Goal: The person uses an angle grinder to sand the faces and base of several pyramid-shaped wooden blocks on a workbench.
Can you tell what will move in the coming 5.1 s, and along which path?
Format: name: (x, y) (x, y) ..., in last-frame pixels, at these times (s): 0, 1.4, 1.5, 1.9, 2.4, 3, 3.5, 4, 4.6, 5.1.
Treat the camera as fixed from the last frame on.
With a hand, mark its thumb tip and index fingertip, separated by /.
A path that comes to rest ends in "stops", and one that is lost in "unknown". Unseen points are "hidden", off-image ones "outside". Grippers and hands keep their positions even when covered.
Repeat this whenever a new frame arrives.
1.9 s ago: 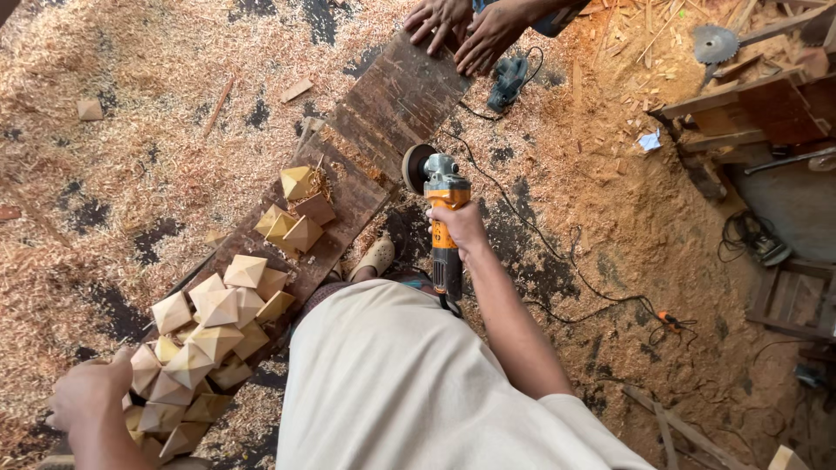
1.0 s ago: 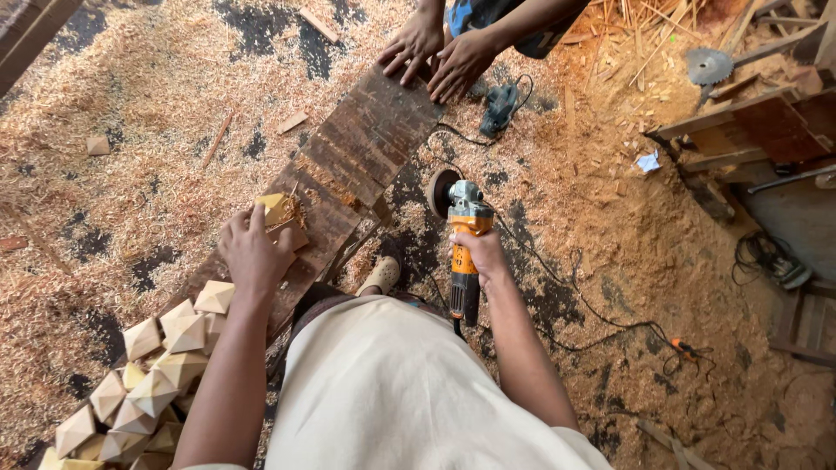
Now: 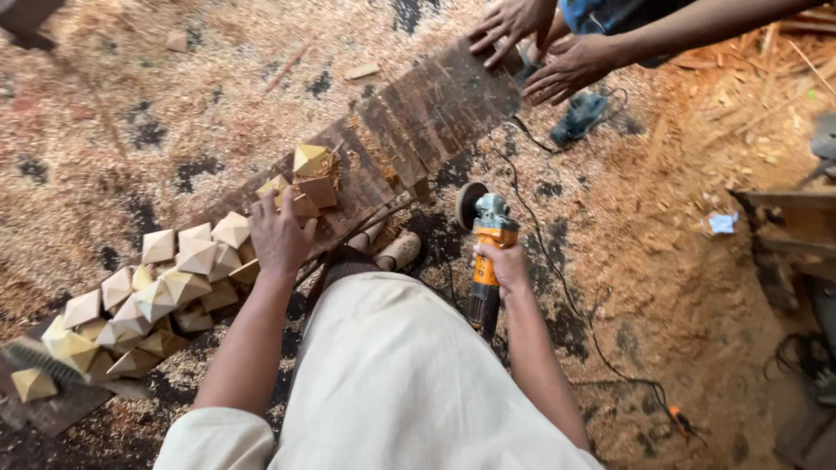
orange angle grinder: (490, 251) (475, 225) (473, 225) (472, 218) (475, 215) (463, 225) (484, 248) (485, 242) (462, 224) (458, 222)
tan wooden pyramid block: (303, 206) (460, 145) (459, 147) (462, 152) (461, 154) (460, 152) (452, 152) (453, 149) (452, 157) (451, 158)
left hand: (316, 226)/(287, 192) (448, 151)/(457, 121) (450, 148)/(459, 126) (451, 153)/(462, 136) (450, 153)/(462, 137) (448, 150)/(459, 134) (445, 163)/(446, 157) (440, 162)/(458, 130) (438, 165)/(453, 140) (437, 166)/(448, 145)
right hand: (478, 250)/(483, 237) (470, 216)/(471, 213) (472, 216)/(469, 214) (480, 210)/(461, 207) (483, 206)/(463, 203) (470, 215)/(451, 212) (493, 240)/(477, 232) (492, 234)/(475, 228) (469, 213)/(451, 206) (466, 210)/(450, 204)

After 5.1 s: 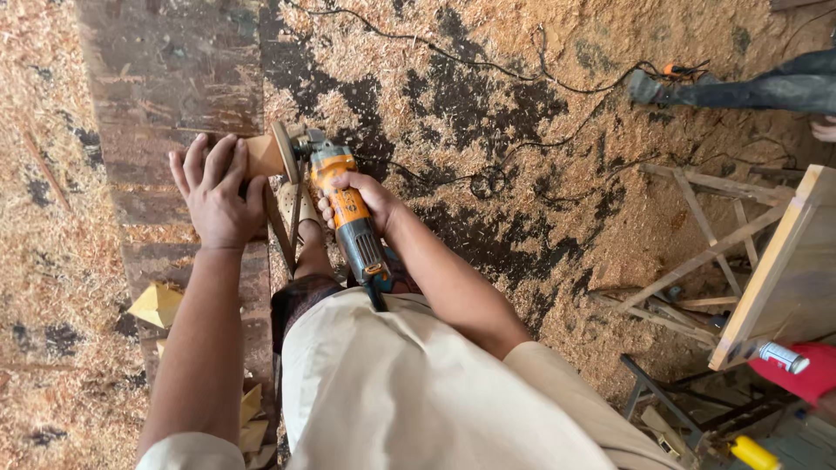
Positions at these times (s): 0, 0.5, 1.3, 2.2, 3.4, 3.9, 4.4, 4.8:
orange angle grinder: (342, 198) (343, 204) (380, 200) (347, 205) (367, 203) (367, 203) (353, 207) (351, 204)
tan wooden pyramid block: (263, 155) (262, 154) (249, 156) (261, 170) (248, 174) (256, 171) (263, 175) (262, 175)
left hand: (261, 179)/(244, 149) (259, 180)/(244, 148) (269, 172)/(242, 146) (264, 194)/(246, 161) (250, 190)/(232, 156) (267, 199)/(230, 160) (266, 200)/(241, 160) (266, 199)/(241, 160)
right hand: (334, 185)/(318, 188) (334, 190)/(317, 194) (375, 191)/(357, 192) (339, 191)/(325, 200) (359, 191)/(344, 197) (361, 192)/(345, 198) (344, 195)/(327, 196) (343, 193)/(326, 193)

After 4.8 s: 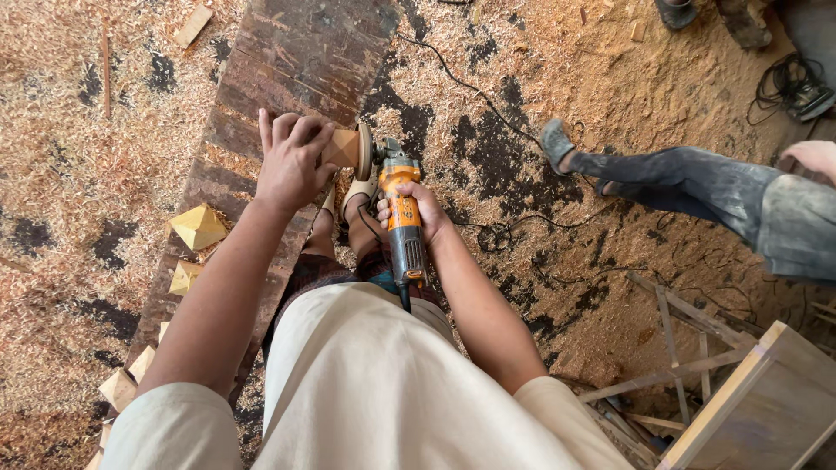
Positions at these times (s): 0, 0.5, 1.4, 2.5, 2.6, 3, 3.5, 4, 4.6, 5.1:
orange angle grinder: (401, 204) (409, 202) (394, 193) (414, 194) (420, 195) (424, 196) (404, 195) (396, 193) (423, 192) (412, 192)
tan wooden pyramid block: (342, 148) (342, 146) (333, 149) (337, 147) (327, 146) (321, 147) (333, 150) (332, 152) (318, 147) (337, 152)
left hand: (335, 169)/(331, 127) (337, 170)/(328, 126) (330, 175)/(320, 132) (319, 167)/(313, 126) (308, 156)/(306, 118) (329, 169)/(304, 132) (326, 178)/(316, 138) (328, 178)/(321, 138) (292, 154)/(295, 114) (336, 179)/(317, 137)
right hand: (400, 191)/(380, 186) (402, 197)/(397, 188) (378, 204)/(383, 197) (396, 201)/(402, 193) (401, 201)/(408, 192) (406, 203)/(413, 194) (386, 205)/(389, 193) (377, 202)/(380, 189) (404, 198)/(410, 190) (395, 201)/(399, 192)

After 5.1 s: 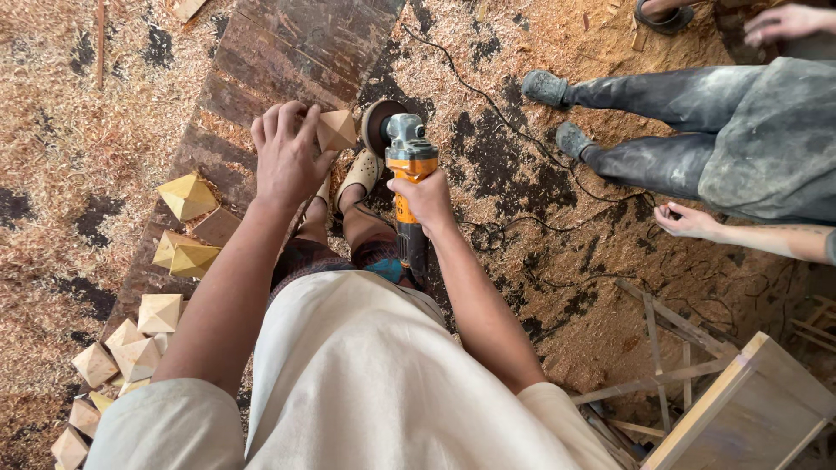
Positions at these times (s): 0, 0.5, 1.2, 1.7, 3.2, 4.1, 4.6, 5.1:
orange angle grinder: (410, 176) (392, 176) (420, 181) (409, 180) (446, 176) (408, 159) (447, 181) (449, 200)
tan wooden pyramid block: (336, 129) (328, 132) (317, 125) (327, 134) (345, 154) (187, 307) hidden hidden
yellow wooden pyramid block: (193, 260) (193, 260) (193, 260) (193, 260) (193, 260) (193, 260) (190, 250) (341, 117)
left hand: (334, 158)/(317, 112) (330, 159)/(316, 115) (314, 150)/(286, 101) (318, 161)/(310, 119) (351, 182)/(339, 138) (208, 314)/(151, 298) (222, 266)/(159, 242) (334, 132)/(332, 86)
right hand: (393, 184)/(396, 176) (373, 185)/(378, 172) (401, 186)/(407, 179) (390, 188)/(394, 179) (429, 176)/(435, 164) (390, 171)/(388, 150) (428, 187)/(433, 173) (435, 202)/(439, 184)

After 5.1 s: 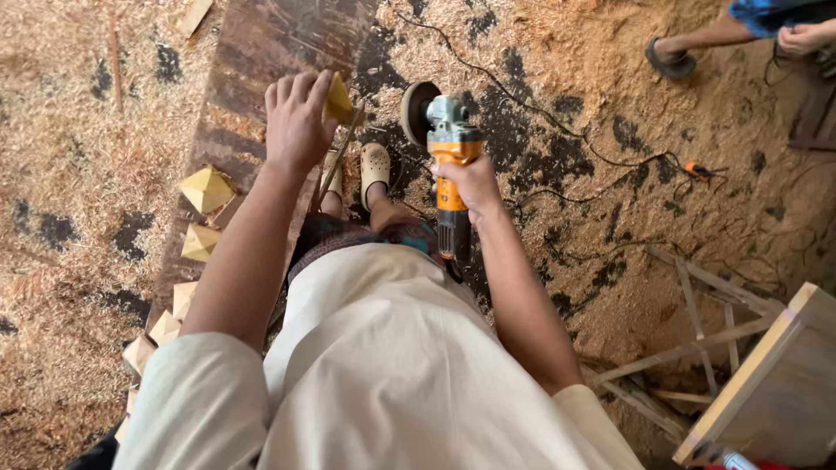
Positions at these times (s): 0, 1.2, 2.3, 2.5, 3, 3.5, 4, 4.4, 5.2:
orange angle grinder: (452, 167) (411, 151) (433, 180) (440, 180) (419, 167) (408, 157) (408, 162) (419, 172) (421, 175)
left hand: (333, 114)/(326, 69) (343, 112)/(330, 68) (354, 122)/(315, 85) (343, 116)/(311, 69) (341, 120)/(327, 72) (340, 117)/(327, 73) (341, 118)/(325, 77) (336, 118)/(304, 85) (330, 120)/(324, 68)
right hand: (438, 171)/(440, 153) (409, 130)/(390, 141) (432, 164)/(417, 169) (438, 163)/(423, 167) (417, 151)/(399, 157) (407, 138)/(387, 148) (405, 142)/(386, 150) (418, 155)/(400, 162) (419, 158)/(402, 164)

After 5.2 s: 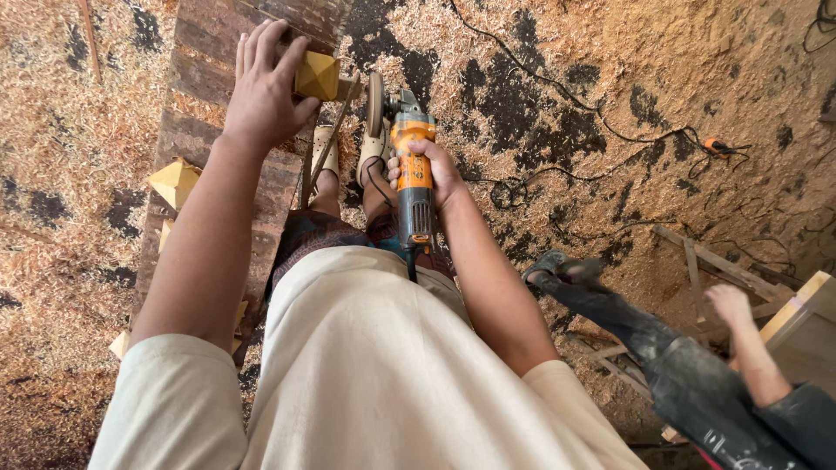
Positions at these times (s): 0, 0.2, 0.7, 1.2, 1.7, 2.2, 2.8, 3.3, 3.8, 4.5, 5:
orange angle grinder: (413, 164) (405, 157) (394, 150) (392, 155) (407, 149) (427, 161) (394, 162) (386, 153) (386, 160) (386, 142) (381, 137)
left hand: (312, 103)/(303, 44) (311, 101)/(302, 52) (316, 100)/(308, 53) (317, 100)/(303, 52) (322, 107)/(300, 59) (287, 95)/(301, 45) (309, 107)/(297, 63) stops
right hand: (411, 147)/(393, 152) (402, 137)/(382, 141) (391, 129)/(370, 132) (389, 134)/(369, 137) (397, 144)/(391, 138) (421, 149)/(414, 149) (388, 143)/(373, 141) (384, 133)/(365, 132) (384, 140)/(366, 141) (365, 151)/(368, 137) (362, 147)/(366, 134)

